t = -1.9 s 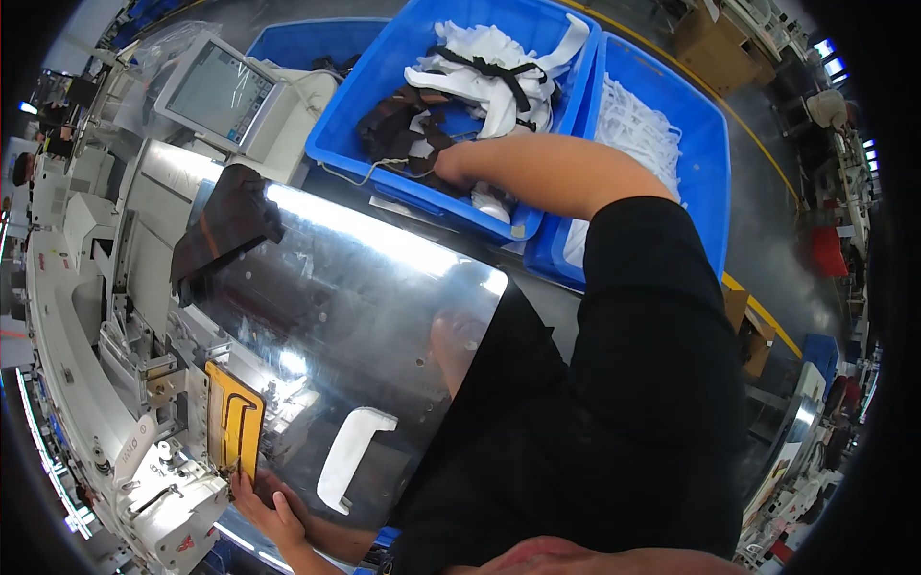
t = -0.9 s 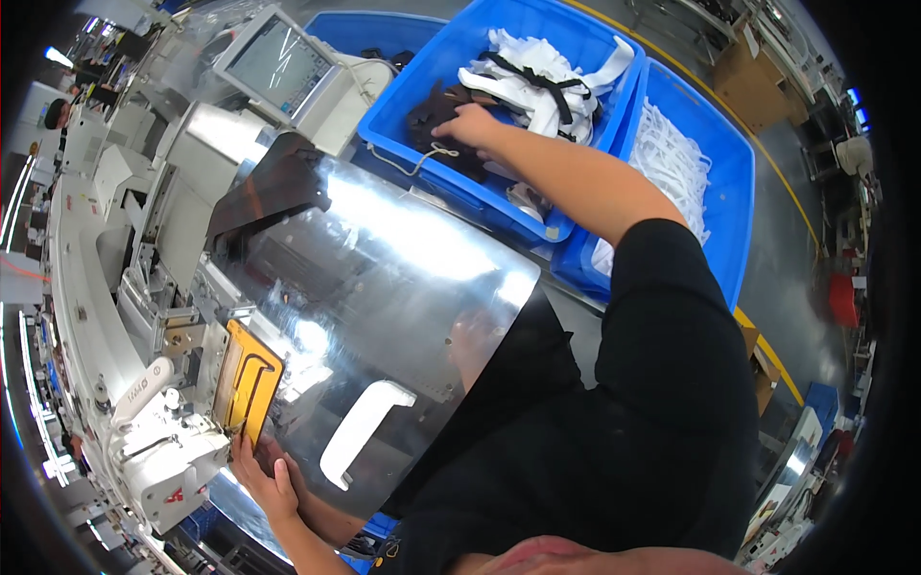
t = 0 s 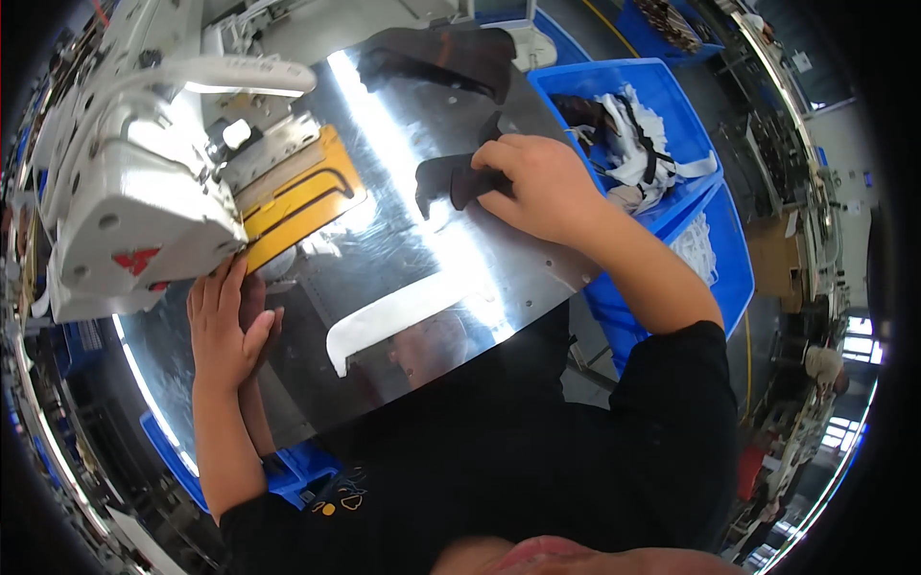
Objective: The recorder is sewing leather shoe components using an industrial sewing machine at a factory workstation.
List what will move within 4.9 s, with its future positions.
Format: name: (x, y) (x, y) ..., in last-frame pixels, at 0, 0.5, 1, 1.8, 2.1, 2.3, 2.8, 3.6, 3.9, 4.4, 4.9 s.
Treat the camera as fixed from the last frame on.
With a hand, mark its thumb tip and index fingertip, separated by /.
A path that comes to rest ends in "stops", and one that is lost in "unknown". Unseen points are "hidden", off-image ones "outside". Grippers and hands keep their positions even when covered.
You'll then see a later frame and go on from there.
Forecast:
yellow hinged sewing template: (295, 201) (299, 206) (300, 204) (293, 205) (294, 210) (284, 216) (289, 218) (284, 232) (277, 247) (256, 266) (246, 256)
dark curved leather piece: (478, 175) (475, 154) (522, 131) (467, 177) (472, 138) (474, 137) (479, 136) (487, 134) stops
dark curved leather piece: (449, 175) (450, 188) (458, 181) (455, 186) (466, 142) (469, 141) (477, 140) (488, 137) stops
left hand: (265, 314)/(238, 261) (264, 318)/(236, 264) (260, 316)/(234, 261) (267, 315)/(236, 263) (282, 313)/(246, 260) (288, 317)/(254, 262) stops
right hand: (496, 190)/(490, 165) (481, 174)/(499, 157) (538, 129)/(508, 100) (478, 178)/(482, 163) (453, 154)/(451, 137) (378, 211)/(352, 197) (366, 217)/(342, 203) (352, 231)/(323, 218) (358, 237)/(318, 227) (353, 251)/(315, 235) (348, 251)/(313, 233)

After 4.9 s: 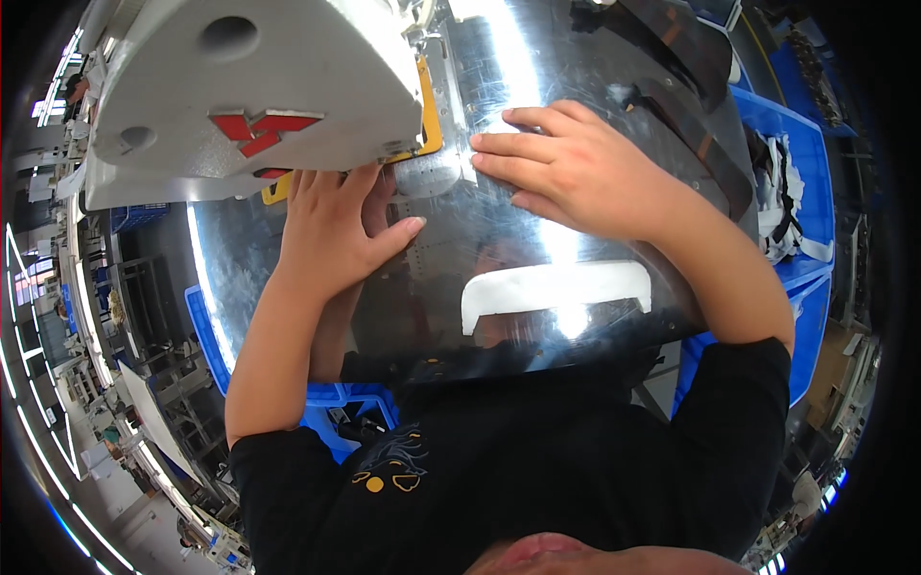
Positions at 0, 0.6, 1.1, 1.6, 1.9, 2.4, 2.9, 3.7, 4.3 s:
yellow hinged sewing template: (389, 155) (349, 163) (347, 169) (373, 176) (394, 172) (409, 168) (437, 158) (533, 134) (533, 136)
dark leather piece with white backing: hidden hidden hidden hidden hidden hidden (442, 147) (547, 128) (537, 135)
left hand: (403, 223)/(377, 144) (406, 221)/(385, 142) (420, 235)/(394, 156) (452, 263)/(424, 179) (484, 267)/(455, 174) (504, 267)/(470, 175) (502, 264)/(482, 197) (495, 261)/(483, 207) (491, 250)/(473, 206)
right hand: (518, 194)/(486, 160) (519, 192)/(481, 157) (522, 191)/(487, 156) (536, 189)/(523, 170) (535, 190)/(527, 175) (534, 186)/(532, 172) (520, 153)/(520, 127) (619, 71)/(612, 57) (589, 134)/(599, 111)

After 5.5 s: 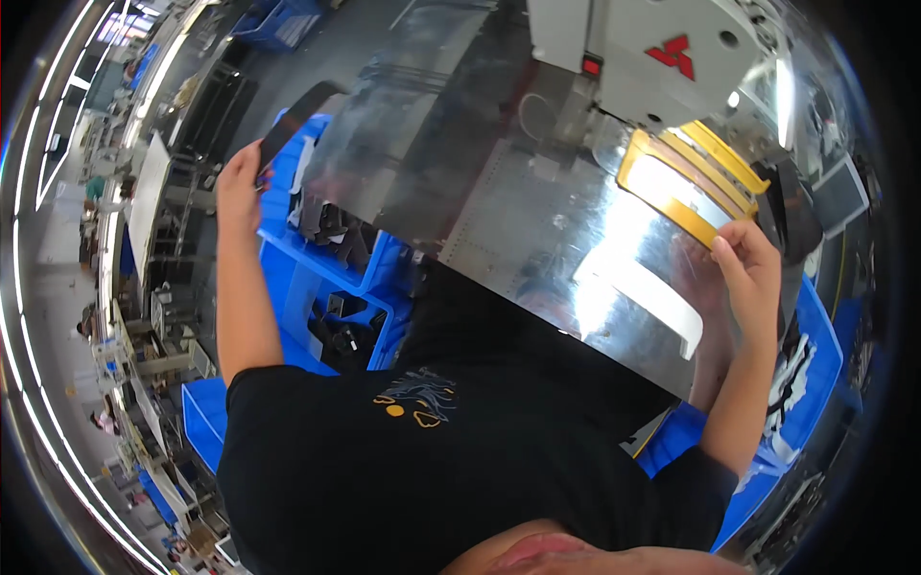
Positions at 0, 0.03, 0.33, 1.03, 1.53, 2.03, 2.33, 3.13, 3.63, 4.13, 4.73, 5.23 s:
stack of white lining pieces: (645, 289) (645, 289) (641, 284) (638, 297) (630, 292) (608, 265) (605, 257) (617, 267) (627, 283) (629, 286) (639, 294) (639, 294)
bunch of white notched strips: hidden hidden hidden hidden hidden (697, 484) (696, 490) (726, 544) (738, 573) hidden (479, 98) (463, 141)
left hand: (255, 148)/(264, 143) (242, 154)/(247, 151) (369, 147)/(366, 137) (593, 263)/(594, 250) (590, 242)/(591, 231) (585, 229)/(571, 205) (582, 229)/(566, 195) (585, 236)/(570, 196) (582, 251)/(582, 217) (579, 245)/(599, 219) (378, 132)/(430, 122) (447, 171)/(400, 99)
right hand: (717, 243)/(717, 242) (713, 243)/(714, 243) (652, 306)/(663, 276) (687, 263)/(699, 254) (783, 440)/(781, 445) (688, 471)/(713, 494) (693, 474)/(705, 485) (731, 559)/(729, 560) unknown

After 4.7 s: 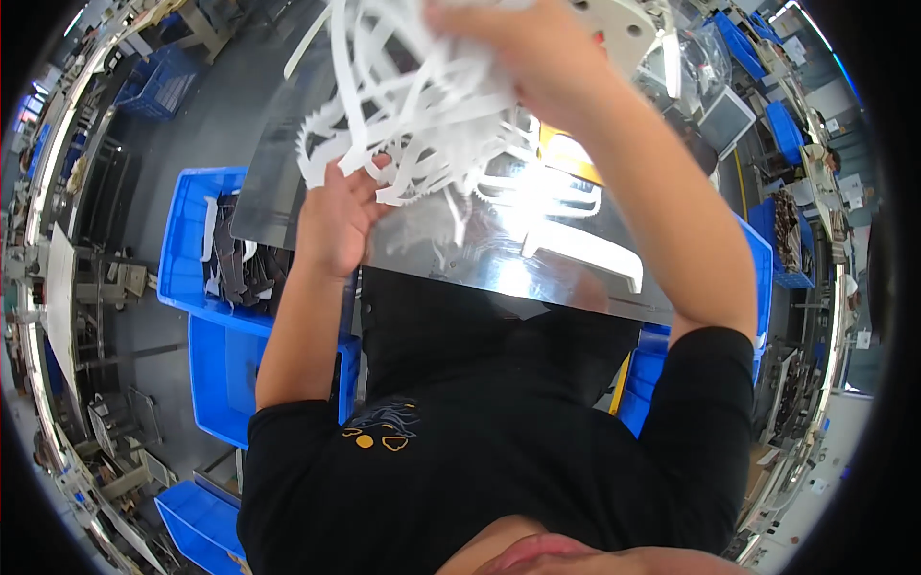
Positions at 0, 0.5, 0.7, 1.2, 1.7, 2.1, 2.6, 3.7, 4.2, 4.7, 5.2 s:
bunch of white notched strips: (424, 108) (408, 152) (418, 150) (395, 82) (411, 111) stops
single white notched strip: hidden hidden (530, 197) (654, 159) (669, 160) (631, 148) (601, 152) (599, 157) (593, 154) (597, 149) (606, 152)
left hand: (318, 156)/(362, 143) (394, 183)/(341, 119) (445, 206)/(421, 140) (482, 146)/(452, 91) (557, 191)/(554, 199) (560, 223)/(570, 179) (542, 205)/(551, 166) (533, 203)/(537, 157) (531, 196)/(537, 157) (543, 238)/(540, 213) (552, 236)/(541, 224)
right hand: (434, 15)/(428, 7) (472, 148)/(481, 116) (535, 202)/(536, 180) (619, 179)/(626, 169) (676, 169)/(674, 161) (640, 168)/(629, 163) (652, 170)/(665, 194) (634, 194)/(659, 204) (606, 199)/(602, 180) (615, 193)/(614, 172) (584, 262)/(577, 216)

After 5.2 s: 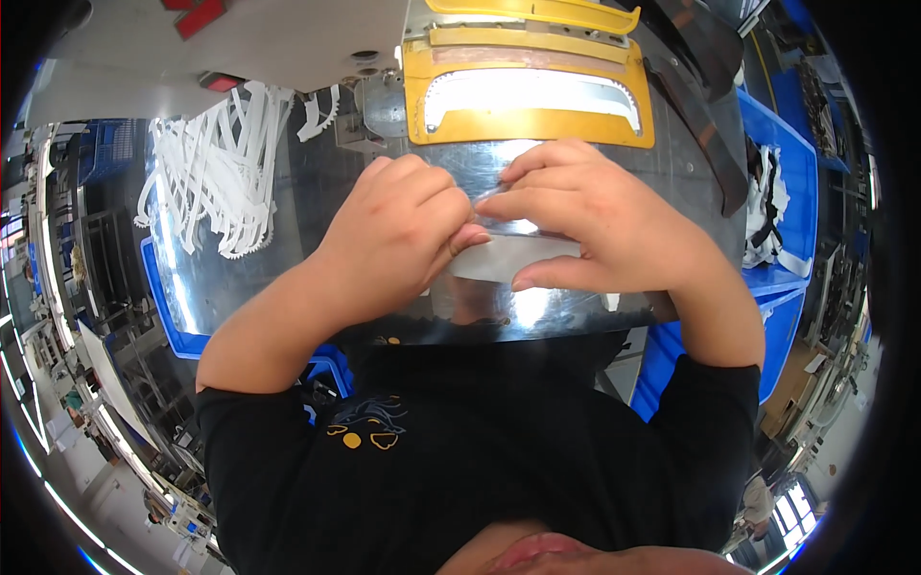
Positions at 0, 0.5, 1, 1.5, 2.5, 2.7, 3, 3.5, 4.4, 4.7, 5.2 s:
stack of white lining pieces: (515, 260) (525, 239) (538, 225) (556, 247) stops
single white lining piece: (515, 257) (516, 234) (521, 177) (539, 95) (516, 92) (520, 86) (538, 88) (535, 91) (533, 94) (538, 92) (543, 86)
left hand: (474, 235)/(452, 224) (483, 252)/(470, 209) (469, 257)/(476, 207) (453, 210)/(448, 177) (436, 167)/(445, 112) (432, 171)/(437, 113) (422, 164)/(434, 111) (408, 164)/(422, 118) (407, 163)/(423, 129) (401, 168)/(415, 132) (414, 180)/(428, 140)
right hand: (524, 274)/(497, 207) (532, 241)/(544, 216) (549, 191)/(567, 177) (550, 86)/(555, 86) (511, 99)/(518, 74) (549, 95)/(559, 71) (617, 94)/(643, 108) (613, 95)/(647, 114) (650, 141)/(625, 126) (687, 98)/(698, 77) (687, 103)/(703, 90)

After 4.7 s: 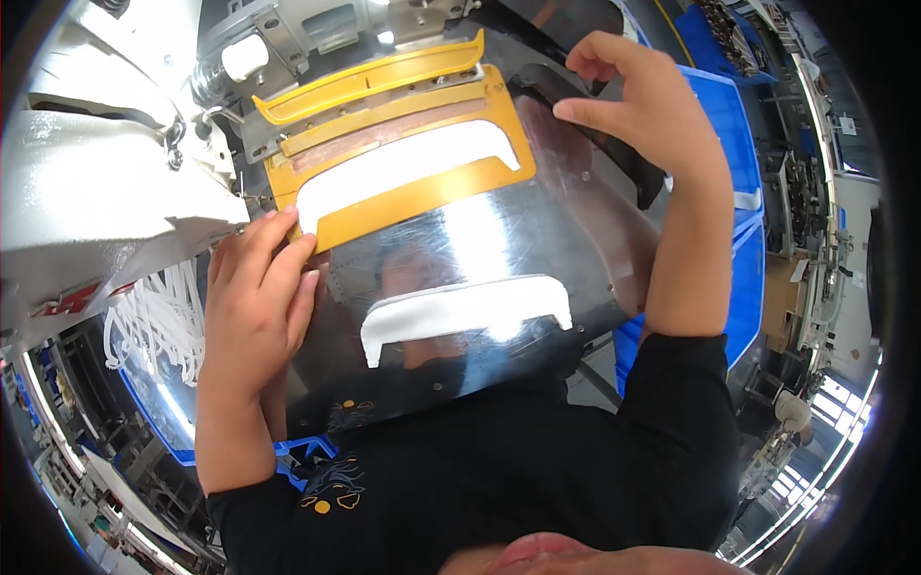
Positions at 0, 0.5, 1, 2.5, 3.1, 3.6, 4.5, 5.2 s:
dark curved leather piece: (597, 126) (601, 108) (598, 92) (380, 166) (408, 157) (405, 161) (402, 162) (399, 166)
left hand: (306, 273)/(305, 238) (320, 282)/(318, 244) (324, 282)/(321, 245) (327, 267)/(321, 222) (320, 264)/(312, 230) (316, 270)/(307, 234) (339, 295)/(336, 237) (341, 296)/(328, 254)
right hand: (567, 102)/(575, 73) (574, 101)/(589, 80) (585, 73)/(595, 68) (371, 166)/(386, 144) (471, 142)/(506, 134) (512, 154)/(541, 144) (563, 176)/(527, 162) (559, 43)/(543, 55)

